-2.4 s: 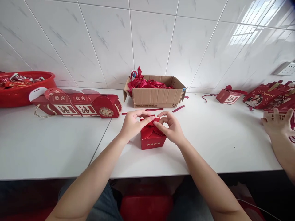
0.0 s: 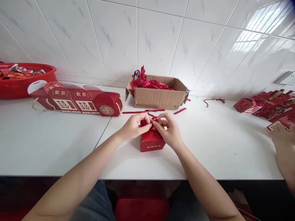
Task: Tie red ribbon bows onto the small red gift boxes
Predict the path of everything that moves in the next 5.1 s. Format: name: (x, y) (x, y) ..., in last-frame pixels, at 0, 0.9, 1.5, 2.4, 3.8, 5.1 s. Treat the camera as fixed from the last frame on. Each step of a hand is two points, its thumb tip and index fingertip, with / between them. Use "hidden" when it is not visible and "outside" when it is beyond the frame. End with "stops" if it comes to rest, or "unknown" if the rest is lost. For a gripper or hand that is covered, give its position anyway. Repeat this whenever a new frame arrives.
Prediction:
small red gift box: (152, 138) (150, 140) (151, 141) (141, 140) (147, 136) (149, 136)
red satin ribbon: (154, 122) (153, 123) (153, 125) (149, 129) (152, 127) (147, 128)
left hand: (152, 125)/(149, 126) (153, 124)/(152, 123) (151, 121)/(150, 120) (145, 125)/(148, 126) (149, 122)/(152, 123) (144, 120)/(146, 122)
right hand: (153, 122)/(157, 121) (152, 127)/(152, 128) (155, 122)/(151, 127) (150, 128)/(146, 128) (155, 123)/(149, 121) (160, 129)/(147, 128)

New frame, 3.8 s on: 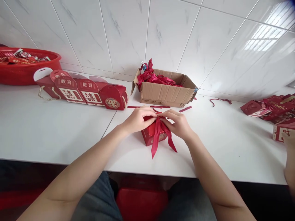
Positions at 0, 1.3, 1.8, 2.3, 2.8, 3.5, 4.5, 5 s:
left hand: (155, 117)/(159, 119) (150, 115)/(152, 117) (155, 119)/(157, 117) (152, 116)/(155, 116) (151, 114)/(153, 115) (161, 120)/(161, 119) stops
right hand: (163, 119)/(156, 116) (167, 125)/(153, 123) (163, 122)/(158, 121) (167, 123)/(157, 120) (167, 124)/(155, 120) (164, 122)/(163, 118) (166, 121)/(165, 120) (164, 119)/(164, 120)

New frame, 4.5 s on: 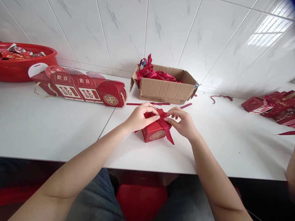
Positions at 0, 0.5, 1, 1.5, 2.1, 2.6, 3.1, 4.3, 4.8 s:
red satin ribbon: (162, 118) (162, 117) (162, 120) (162, 120) (162, 119) (163, 119) (156, 117) stops
left hand: (160, 118)/(159, 118) (160, 118)/(159, 118) (159, 119)/(158, 119) (160, 119)/(158, 119) (160, 119)/(158, 119) (159, 119)/(158, 119) (150, 114)/(153, 114) (150, 111)/(152, 113) (148, 111)/(150, 113)
right hand: (165, 118)/(165, 117) (164, 116)/(164, 117) (168, 116)/(167, 118) (167, 117)/(161, 115) (168, 117)/(164, 118) (170, 118)/(166, 116) (169, 119)/(159, 117) stops

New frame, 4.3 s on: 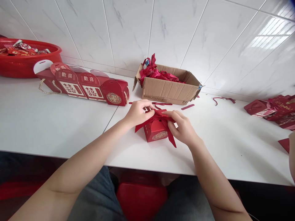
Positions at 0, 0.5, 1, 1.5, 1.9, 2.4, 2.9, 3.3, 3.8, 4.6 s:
small red gift box: (156, 128) (157, 127) (156, 129) (156, 128) (155, 127) (156, 128) (157, 130) (157, 130) (157, 129) (217, 103)
red satin ribbon: (158, 116) (157, 116) (157, 117) (156, 114) (155, 114) (166, 118) (167, 122) (167, 122) (161, 119) (231, 101)
left hand: (153, 111)/(155, 112) (151, 110)/(154, 112) (151, 111)/(153, 112) (152, 109)/(154, 113) (151, 108)/(153, 111) (162, 117)/(164, 115) (163, 122)/(165, 120) (163, 121)/(164, 120) (149, 96)/(154, 94) (145, 97)/(145, 101)
right hand: (170, 121)/(160, 116) (171, 120)/(161, 117) (172, 122)/(160, 117) (169, 124)/(157, 119) (168, 124)/(156, 120) (169, 118)/(166, 111) (170, 114)/(170, 113) (173, 114)/(173, 111) (173, 134)/(166, 105) (214, 106)/(231, 105)

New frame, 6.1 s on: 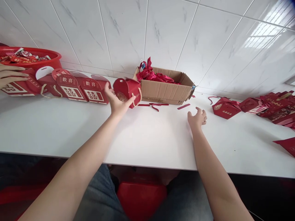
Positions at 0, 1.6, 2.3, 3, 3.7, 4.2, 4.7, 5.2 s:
small red gift box with rope handle: (127, 92) (151, 116) (151, 115) (155, 120) (153, 123) stops
red satin ribbon: hidden hidden (181, 73) (179, 95) (177, 118) (177, 122) stops
left hand: (134, 99)/(111, 83) (142, 111)/(149, 107) (143, 110)/(150, 106) (155, 124)/(156, 98) (150, 122)/(158, 110) (149, 122)/(157, 117) (149, 122)/(158, 116) (156, 119)/(161, 115)

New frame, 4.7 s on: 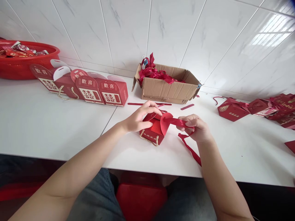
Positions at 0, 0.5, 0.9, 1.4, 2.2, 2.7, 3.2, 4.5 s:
small red gift box with rope handle: (155, 128) (155, 128) (155, 128) (158, 136) (158, 138) (158, 139) (158, 141) (155, 134)
red satin ribbon: (180, 124) (180, 123) (179, 127) (169, 127) (168, 132) (169, 132) (160, 121) (159, 125)
left hand: (151, 124)/(162, 118) (159, 121)/(165, 117) (159, 117)/(161, 117) (161, 116)/(164, 117) (161, 113)/(158, 112) (163, 114)/(160, 119) (148, 98)/(148, 100) (133, 96)/(132, 96)
right hand: (186, 125)/(194, 131) (182, 122)/(191, 127) (176, 121)/(182, 127) (170, 131)/(168, 121) (166, 130)/(160, 127) (166, 130)/(160, 125) (171, 143)/(163, 113) (168, 128)/(160, 125)

